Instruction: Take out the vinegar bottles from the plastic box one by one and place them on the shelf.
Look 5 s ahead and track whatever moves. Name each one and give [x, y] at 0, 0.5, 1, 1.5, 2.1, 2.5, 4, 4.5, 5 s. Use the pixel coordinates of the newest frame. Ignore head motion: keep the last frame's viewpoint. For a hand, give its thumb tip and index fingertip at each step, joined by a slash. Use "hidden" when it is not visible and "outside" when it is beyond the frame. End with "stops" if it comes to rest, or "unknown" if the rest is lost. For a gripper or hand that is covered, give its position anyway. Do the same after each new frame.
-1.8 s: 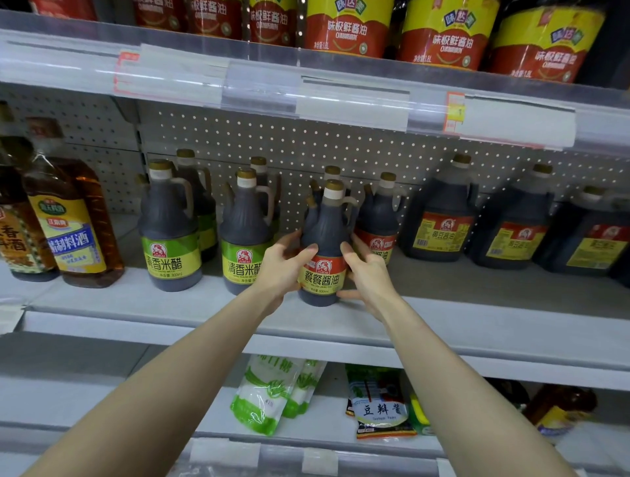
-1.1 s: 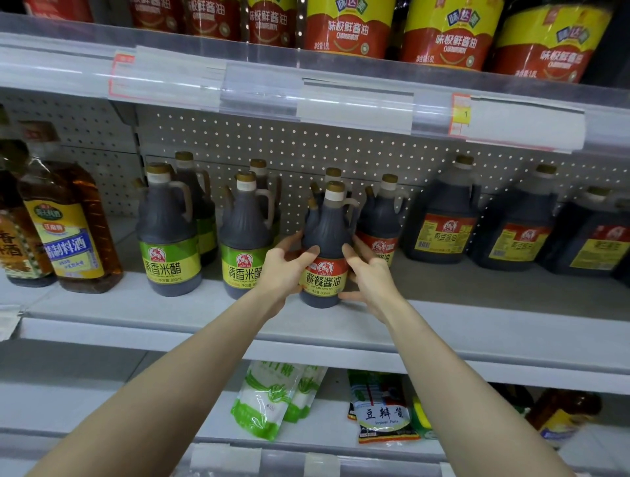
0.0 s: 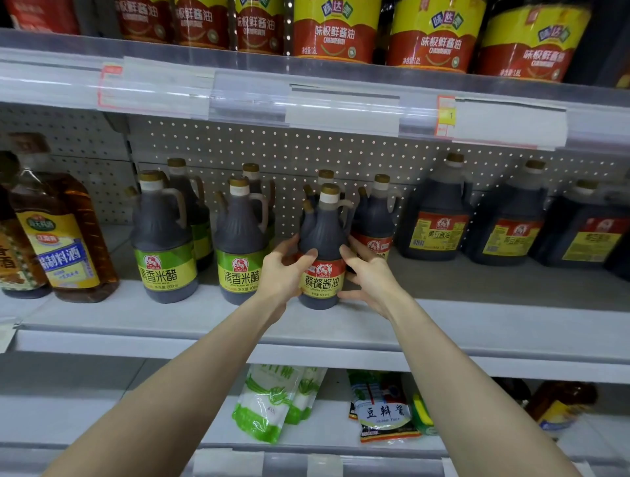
left hand: [314, 249]/[299, 237] [314, 250]/[299, 236] [300, 236]/[282, 221] unknown
right hand: [339, 249]/[345, 238] [340, 248]/[346, 236] [355, 223]/[358, 213] unknown

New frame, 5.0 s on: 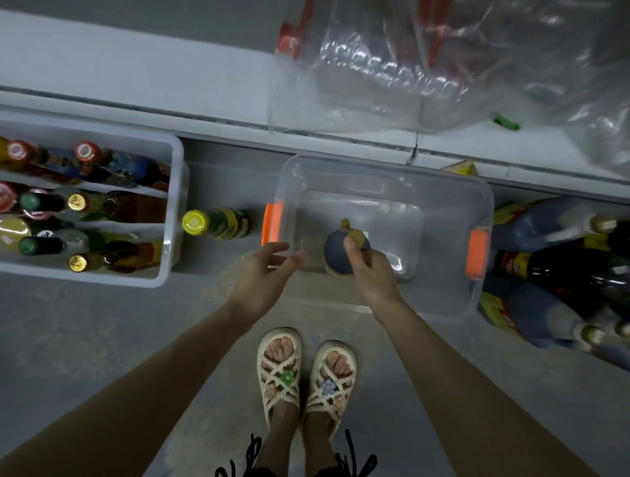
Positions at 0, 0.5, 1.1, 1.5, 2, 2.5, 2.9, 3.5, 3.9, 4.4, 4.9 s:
dark soy sauce jug with red and yellow label: [344, 253] [605, 226] hidden hidden hidden hidden hidden hidden hidden hidden hidden
left hand: [301, 250]/[291, 239] [496, 206]/[446, 176] unknown
right hand: [350, 236]/[345, 253] outside/[627, 212] unknown

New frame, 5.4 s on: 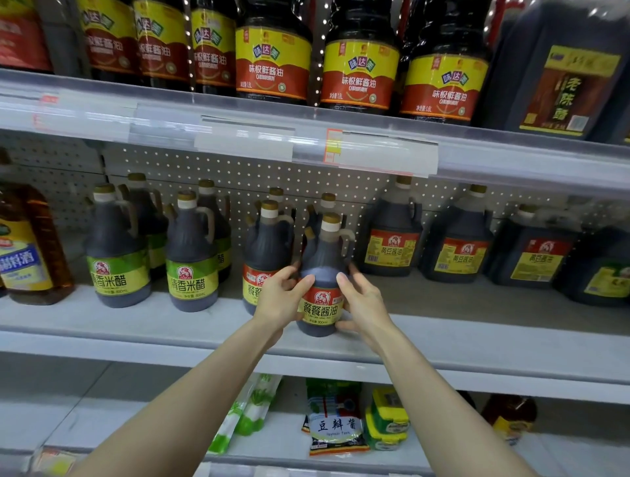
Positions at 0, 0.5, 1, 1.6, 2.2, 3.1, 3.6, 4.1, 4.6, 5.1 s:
dark soy sauce jug with red and yellow label: [322, 281] [321, 274] [321, 271] [322, 269] [322, 267] [323, 268] [322, 267] [323, 268] [323, 267] [323, 272]
left hand: [310, 275]/[298, 263] [311, 268]/[297, 255] [311, 265]/[300, 251] [313, 263]/[301, 250] [311, 264]/[300, 251] [311, 264]/[300, 253] [312, 264]/[298, 253] [313, 264]/[300, 253] stops
right hand: [338, 275]/[348, 266] [336, 268]/[344, 260] [337, 265]/[344, 256] [337, 263]/[344, 254] [335, 263]/[344, 253] [335, 264]/[344, 253] [336, 264]/[344, 253] [337, 264]/[345, 253] [338, 264]/[345, 252] [348, 264]/[350, 255]

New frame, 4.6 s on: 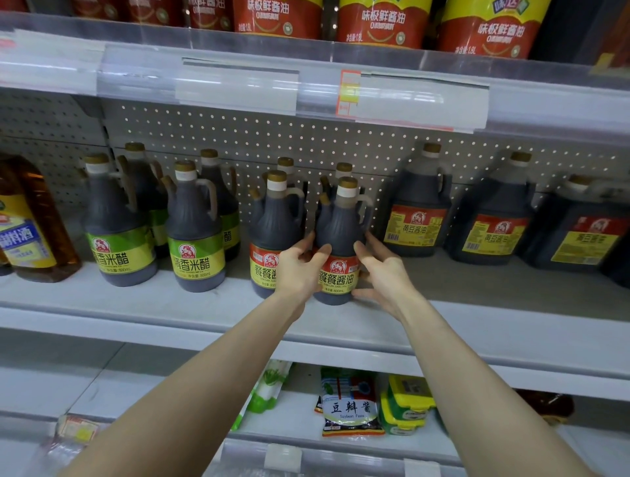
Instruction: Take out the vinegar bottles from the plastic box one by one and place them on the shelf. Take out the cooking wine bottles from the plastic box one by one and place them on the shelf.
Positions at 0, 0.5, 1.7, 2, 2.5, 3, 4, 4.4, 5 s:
dark soy sauce jug with red and yellow label: [338, 247] [338, 253] [346, 265] stops

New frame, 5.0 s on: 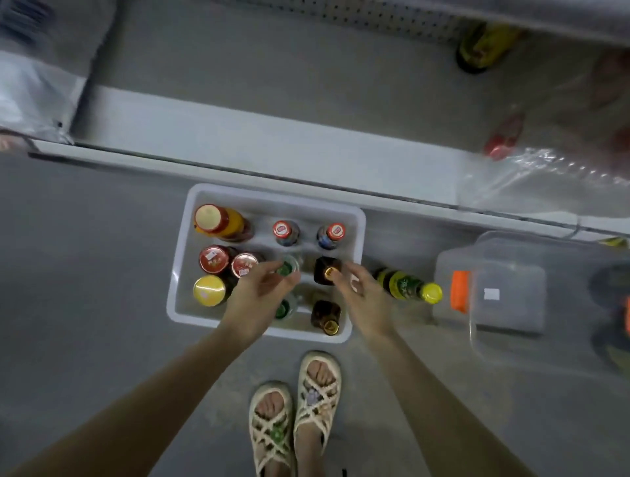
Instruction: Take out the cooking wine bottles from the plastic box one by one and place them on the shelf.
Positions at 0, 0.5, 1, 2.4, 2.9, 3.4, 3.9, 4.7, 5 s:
amber cooking wine bottle with gold cap: [328, 270] [325, 273] [341, 278] hidden hidden hidden hidden hidden hidden
right hand: [334, 271]/[340, 261] [315, 280]/[322, 265] [338, 275]/[343, 268] unknown

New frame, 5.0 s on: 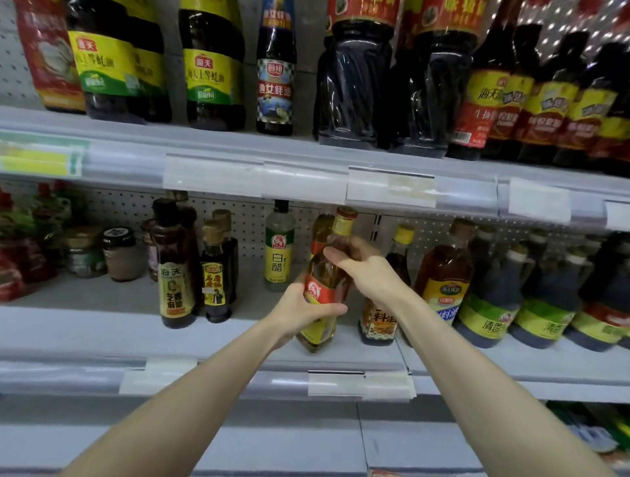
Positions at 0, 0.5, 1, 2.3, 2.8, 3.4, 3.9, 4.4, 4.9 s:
amber cooking wine bottle with gold cap: [324, 286] [329, 288] [328, 285] [330, 269] [328, 265] [328, 263] [327, 264] [330, 270] [330, 270]
left hand: [346, 308]/[331, 285] [343, 303]/[329, 283] [339, 302]/[319, 282] [320, 266]/[328, 267] [318, 258]/[314, 252] [317, 257]/[311, 252] [316, 256]/[312, 254] [311, 259]/[307, 263] [326, 267]/[311, 231]
right hand: [324, 246]/[326, 235] [325, 249]/[325, 239] [333, 248]/[337, 244] [346, 260]/[331, 271] [344, 255]/[333, 274] [343, 253]/[333, 270] [343, 252]/[334, 269] [348, 250]/[347, 254] [400, 254]/[380, 232]

